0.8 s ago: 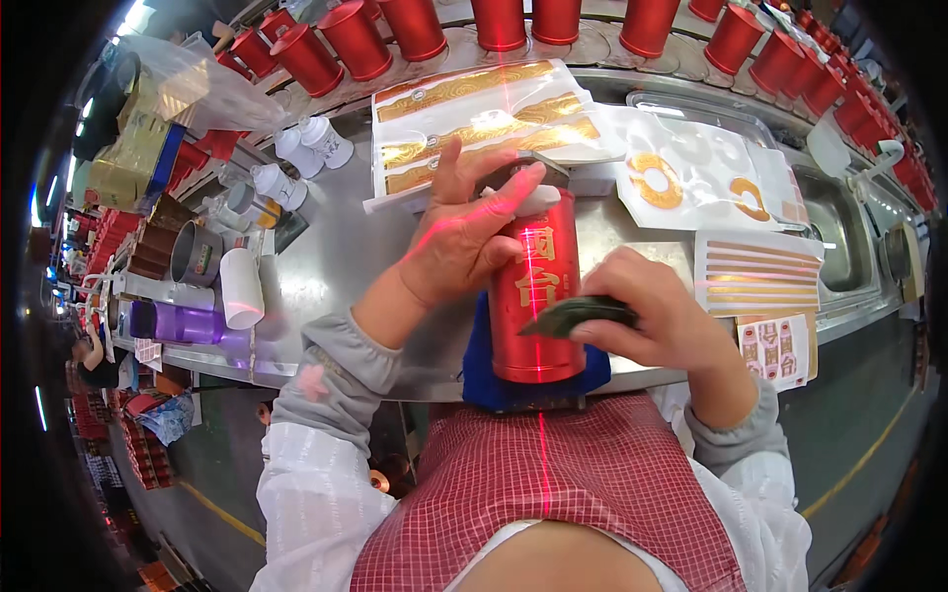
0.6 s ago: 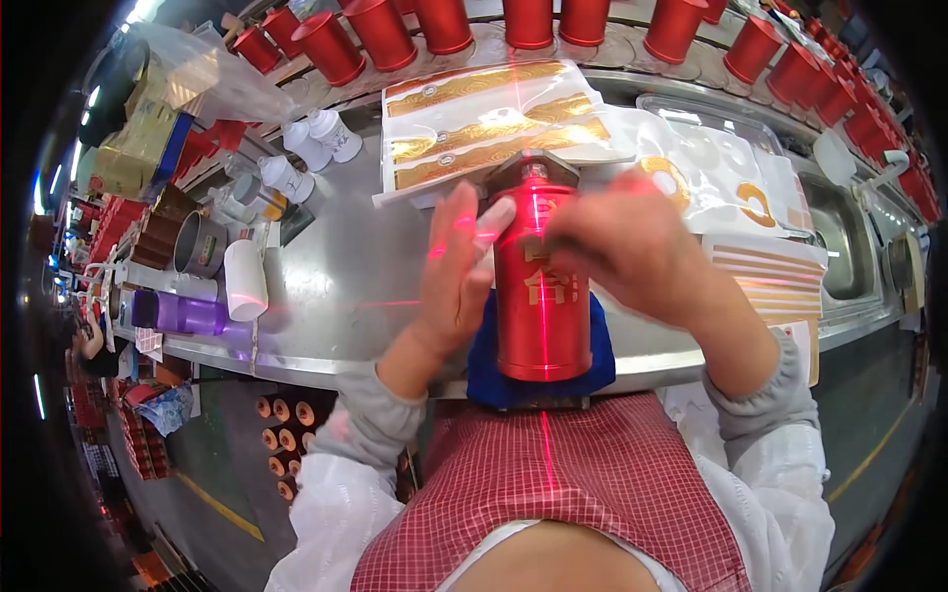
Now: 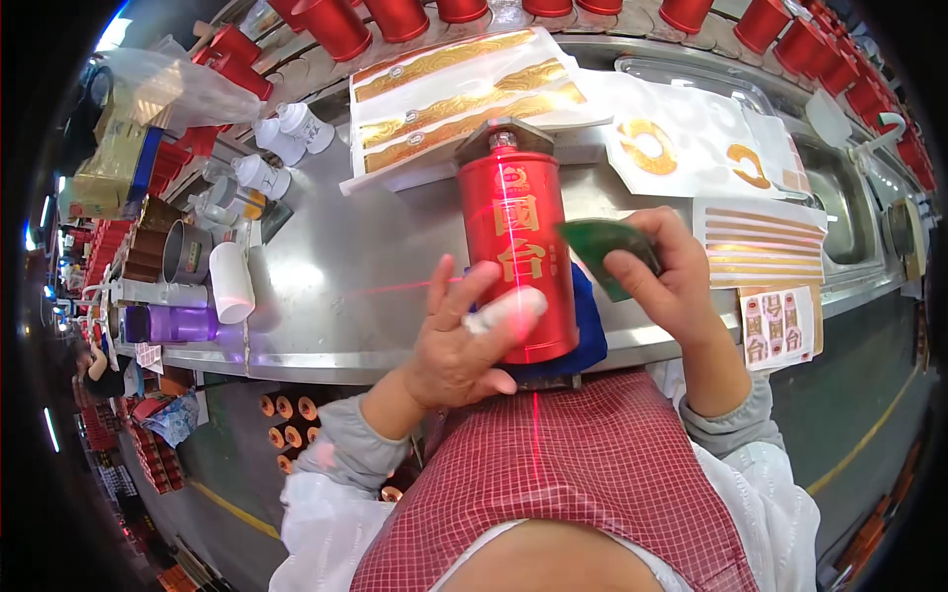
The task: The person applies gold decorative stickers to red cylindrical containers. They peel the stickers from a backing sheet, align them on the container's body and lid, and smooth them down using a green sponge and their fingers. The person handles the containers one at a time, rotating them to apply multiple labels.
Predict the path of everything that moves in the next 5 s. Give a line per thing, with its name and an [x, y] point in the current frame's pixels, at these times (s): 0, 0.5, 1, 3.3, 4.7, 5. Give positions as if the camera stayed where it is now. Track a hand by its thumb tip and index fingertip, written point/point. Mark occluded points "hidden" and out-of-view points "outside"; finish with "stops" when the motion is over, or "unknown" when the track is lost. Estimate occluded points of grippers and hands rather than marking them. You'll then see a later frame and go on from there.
green smoothing sponge: [607, 249] [531, 171] hidden hidden hidden hidden
long gold sticker strip: [465, 105] [465, 105] [474, 106] [626, 118] [587, 294] [586, 294]
left hand: [516, 377]/[518, 291] [479, 218]/[490, 152] [510, 285]/[528, 206] [453, 275]/[477, 257] [470, 302]/[465, 286] [515, 370]/[493, 315]
right hand: [606, 266]/[613, 241] [533, 189]/[514, 153] [566, 74]/[586, 75] unknown

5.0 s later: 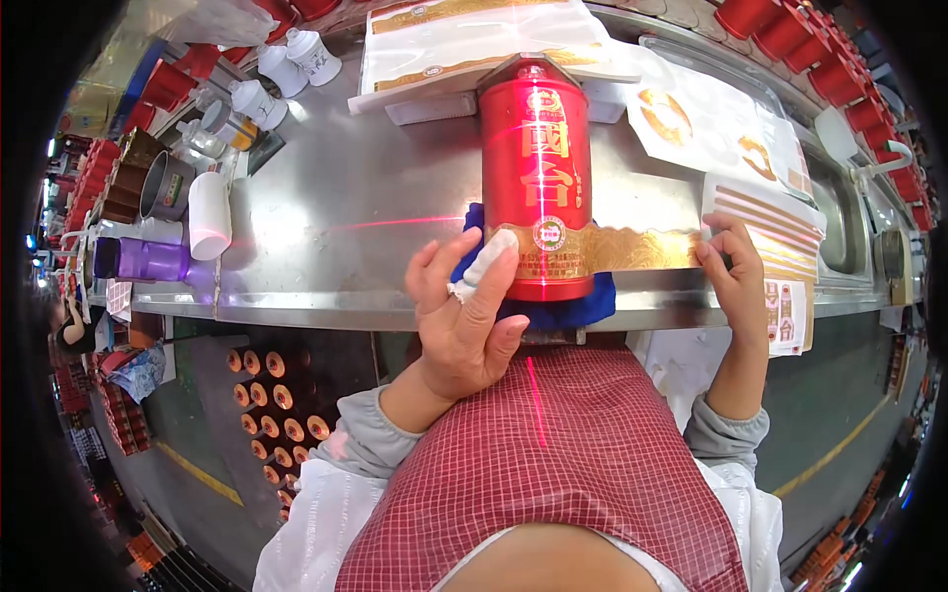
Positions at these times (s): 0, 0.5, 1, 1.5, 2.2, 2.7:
long gold sticker strip: [592, 250] [592, 249] [590, 249] [571, 249] [582, 249] [559, 249]
left hand: [521, 313]/[504, 248] [534, 298]/[483, 227] [539, 294]/[543, 224] [508, 290]/[523, 232] [539, 295]/[555, 239] [518, 291]/[511, 228]
right hand: [699, 248]/[710, 258] [702, 248]/[709, 258] [687, 248]/[697, 257] [669, 242]/[674, 240] [660, 239]/[660, 239] [626, 244]/[626, 247]

